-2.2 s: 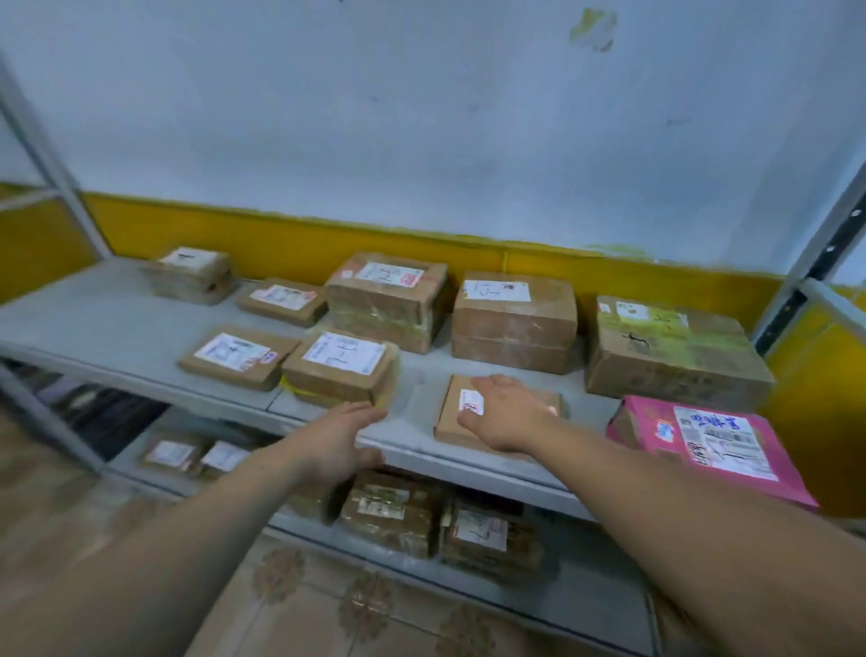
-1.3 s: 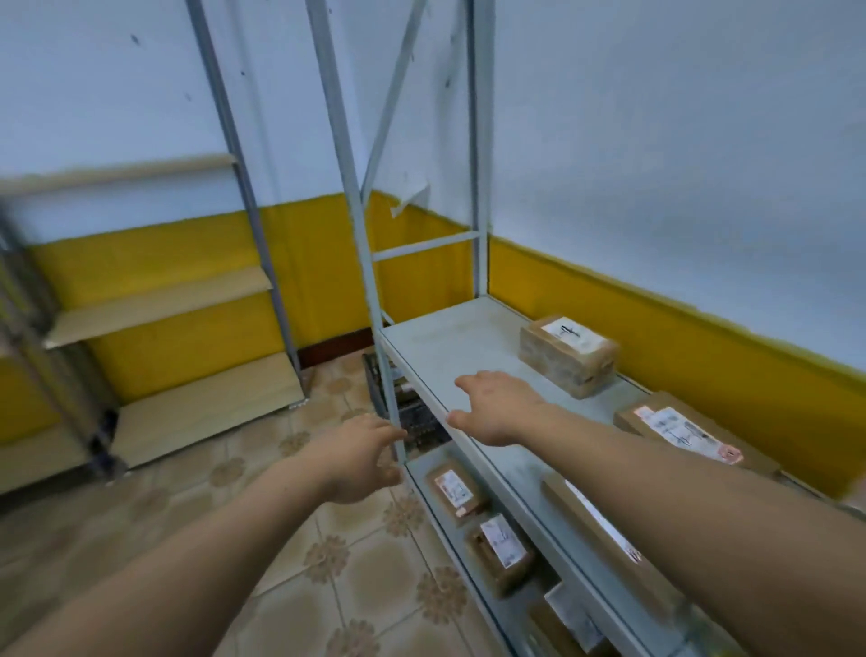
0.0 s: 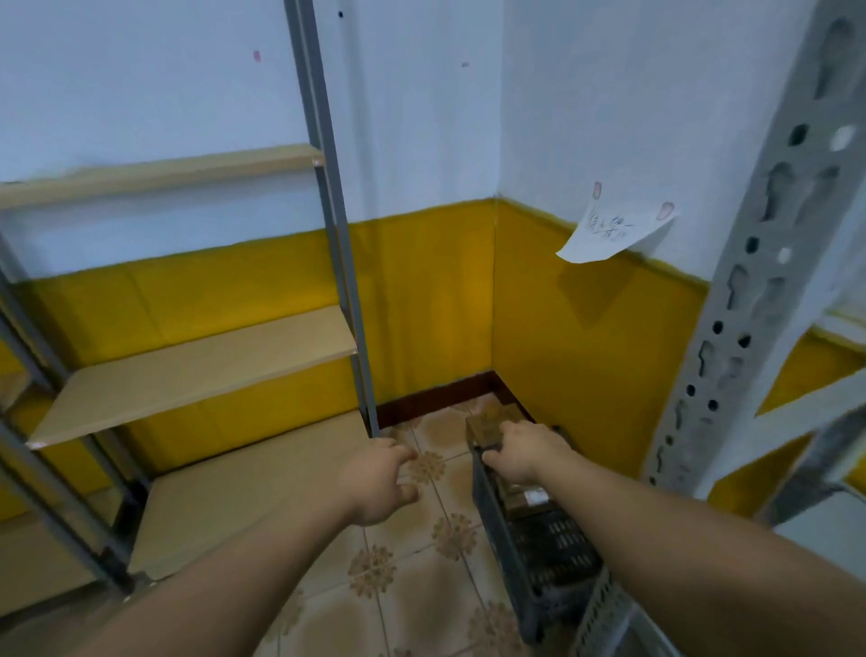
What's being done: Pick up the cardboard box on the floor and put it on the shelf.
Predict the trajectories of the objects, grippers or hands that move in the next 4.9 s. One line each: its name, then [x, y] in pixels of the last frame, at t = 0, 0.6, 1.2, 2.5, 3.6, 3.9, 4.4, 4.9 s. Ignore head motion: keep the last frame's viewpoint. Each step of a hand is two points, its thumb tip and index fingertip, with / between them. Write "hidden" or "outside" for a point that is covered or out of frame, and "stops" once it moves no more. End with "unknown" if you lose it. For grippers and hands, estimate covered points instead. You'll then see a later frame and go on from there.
tape-wrapped brown box with white label and red-edged sticker: [511, 493] [511, 493] [511, 493] [533, 484] [542, 508] [544, 506] [548, 512] [561, 487]
left hand: [423, 484]/[417, 446] [422, 382]/[433, 370] [473, 379]/[479, 380] [513, 464]/[524, 451] [535, 462]/[539, 461] [540, 477]/[551, 466] [543, 480]/[550, 471] [540, 446]/[552, 437]
right hand: [481, 450]/[501, 431] [495, 389]/[520, 396] [542, 398]/[566, 409] [538, 457]/[552, 471] [564, 480]/[567, 488] [565, 470]/[587, 493] [562, 472]/[580, 497] [575, 458]/[583, 467]

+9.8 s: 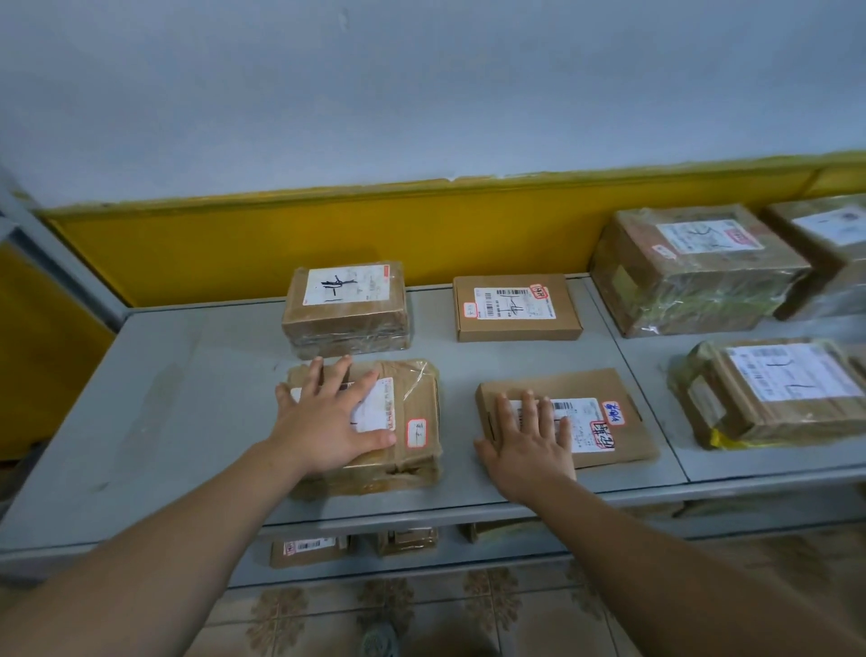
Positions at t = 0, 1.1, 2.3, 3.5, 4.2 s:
tape-wrapped brown box with white label and red-edged sticker: [371, 424] [350, 434] stops
left hand: [394, 434]/[374, 365] [72, 623]/[65, 497] outside outside [21, 504]/[5, 468]
right hand: [479, 433]/[503, 389] [156, 470]/[203, 390] outside outside [74, 480]/[108, 464]

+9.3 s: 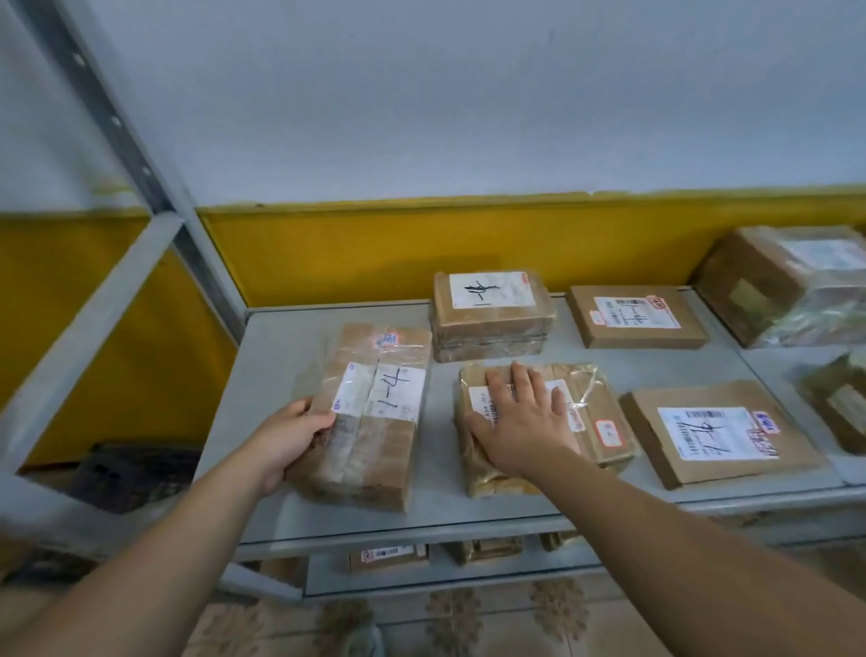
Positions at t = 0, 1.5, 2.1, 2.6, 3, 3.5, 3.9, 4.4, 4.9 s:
oblong brown box with clear tape and 1-4 label: [367, 413] [334, 365] [325, 341] [333, 322] [335, 319] [342, 330] stops
left hand: [333, 418]/[337, 402] [351, 397]/[339, 329] [369, 360]/[347, 314] [374, 336]/[353, 302] [376, 336]/[356, 301] [366, 406]/[345, 357] [306, 482]/[278, 420] outside outside
right hand: [470, 406]/[492, 365] [471, 402]/[492, 362] [472, 402]/[495, 361] [476, 400]/[498, 360] [476, 402]/[498, 363] [478, 403]/[498, 366] [412, 421]/[429, 371] [95, 637]/[143, 543] outside

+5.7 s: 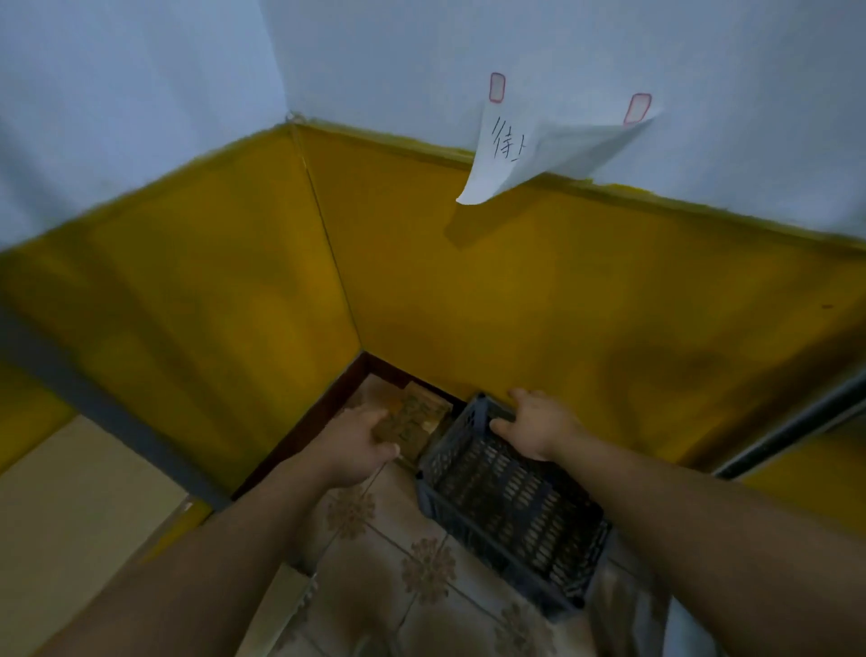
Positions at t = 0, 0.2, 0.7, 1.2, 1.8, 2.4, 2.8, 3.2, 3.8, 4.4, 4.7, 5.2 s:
cardboard box with green Chinese characters and orange tape: [413, 420] [413, 420] [413, 420] [413, 420] [415, 416] [398, 421] [382, 375] [382, 320] [391, 273] [482, 245] [500, 245] [526, 243]
left hand: [400, 443]/[384, 409] [373, 412]/[363, 383] [371, 387]/[365, 373] [390, 418]/[383, 410] [398, 426]/[385, 411] [379, 429]/[371, 422] [358, 378]/[352, 364] [351, 318]/[345, 304] [322, 219]/[334, 217] [402, 210]/[404, 222] [429, 222]/[428, 208] [431, 196]/[442, 206]
right hand: [487, 417]/[509, 396] [460, 396]/[484, 380] [460, 381]/[477, 376] [428, 397]/[442, 388] [428, 411]/[454, 404] [408, 413]/[414, 407] [398, 360]/[416, 354] [407, 296]/[438, 287] [430, 235]/[498, 210] [534, 198]/[604, 178] [536, 205]/[596, 181] [633, 228]/[683, 170]

